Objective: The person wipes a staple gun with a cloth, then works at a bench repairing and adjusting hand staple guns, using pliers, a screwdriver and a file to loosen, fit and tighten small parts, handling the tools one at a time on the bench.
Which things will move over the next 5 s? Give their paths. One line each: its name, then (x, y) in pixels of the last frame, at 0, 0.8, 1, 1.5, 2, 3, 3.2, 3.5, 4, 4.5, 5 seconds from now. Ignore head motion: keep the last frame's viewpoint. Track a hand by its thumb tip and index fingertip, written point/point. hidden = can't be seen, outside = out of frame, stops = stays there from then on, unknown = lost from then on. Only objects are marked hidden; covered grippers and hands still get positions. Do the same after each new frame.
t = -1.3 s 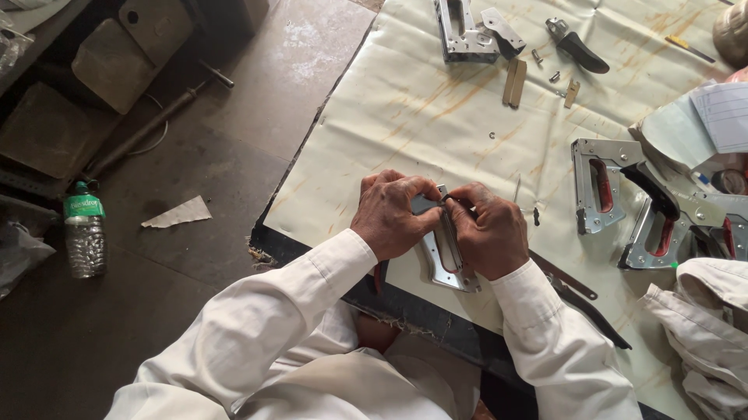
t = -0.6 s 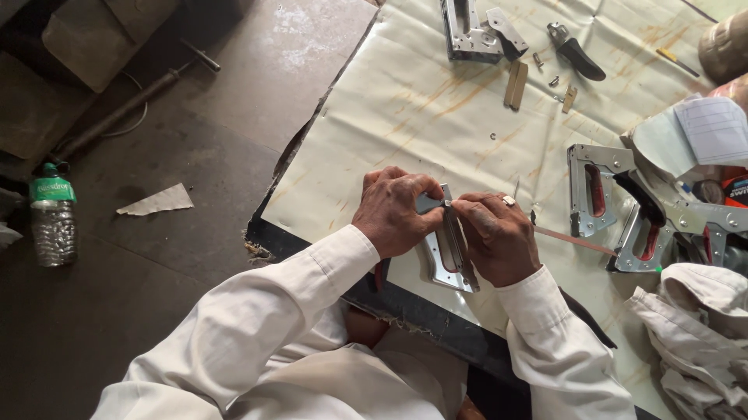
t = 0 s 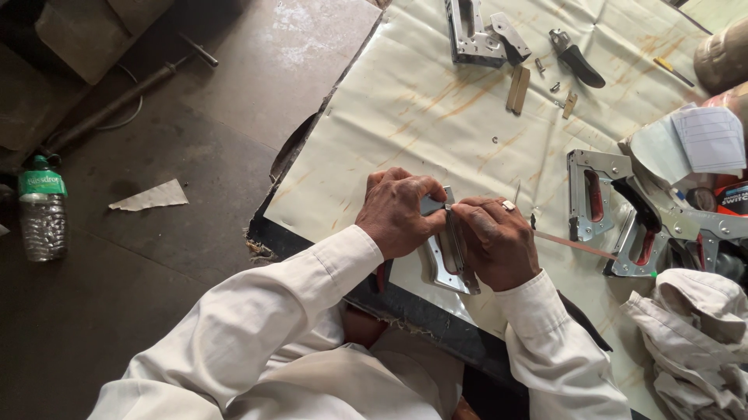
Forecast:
silver staple gun with black and red handle: (445, 250) (448, 247) (447, 247) (448, 243) (441, 235) (425, 241) (425, 241) (425, 241) (425, 241) (430, 219) (446, 199)
long thin hacksaw blade: (545, 236) (552, 239) (550, 253) (460, 206) (464, 200) (589, 230) (586, 229) (587, 230) (583, 254) (579, 277) (579, 277)
left hand: (450, 217)/(441, 200) (444, 216)/(440, 199) (444, 216)/(439, 196) (447, 215)/(437, 197) (447, 205)/(444, 184) (487, 137)/(486, 138) (487, 136)/(487, 134) (479, 116)/(481, 122) (408, 168)/(407, 154) (399, 203)/(399, 171) (440, 177)/(441, 186)
right hand: (462, 227)/(457, 205) (452, 208)/(452, 205) (452, 206)/(451, 202) (455, 207)/(452, 206) (468, 202)/(467, 202) (584, 189)/(579, 186) (582, 190)/(578, 187) (577, 191)/(575, 188) (526, 200)/(529, 192) (450, 234)/(462, 216) (475, 215)/(478, 195)

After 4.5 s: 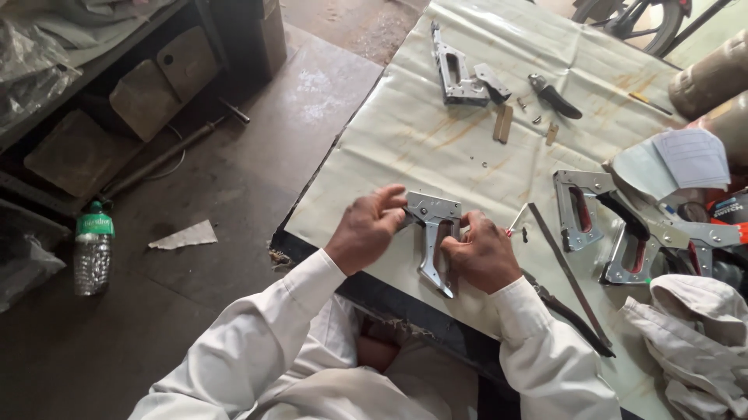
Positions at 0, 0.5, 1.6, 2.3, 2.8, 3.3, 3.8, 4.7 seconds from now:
silver staple gun with black and red handle: (434, 236) (446, 215) (452, 224) (449, 224) (438, 224) (429, 217) (412, 202) (414, 209)
short metal pin: hidden hidden hidden hidden hidden hidden (471, 188) (463, 170)
left hand: (399, 212)/(399, 187) (434, 189)/(437, 199) (453, 195)/(451, 202) (443, 192)/(451, 193) (446, 173)/(448, 192) (437, 152)/(438, 192) (420, 144)/(422, 184) (432, 152)/(437, 187)
right hand: (448, 242)/(459, 227) (468, 222)/(471, 206) (492, 209)/(481, 200) (508, 207)/(477, 195) (486, 204)/(475, 198) (474, 196)/(468, 189) (477, 197)/(478, 192) (455, 209)/(449, 197)

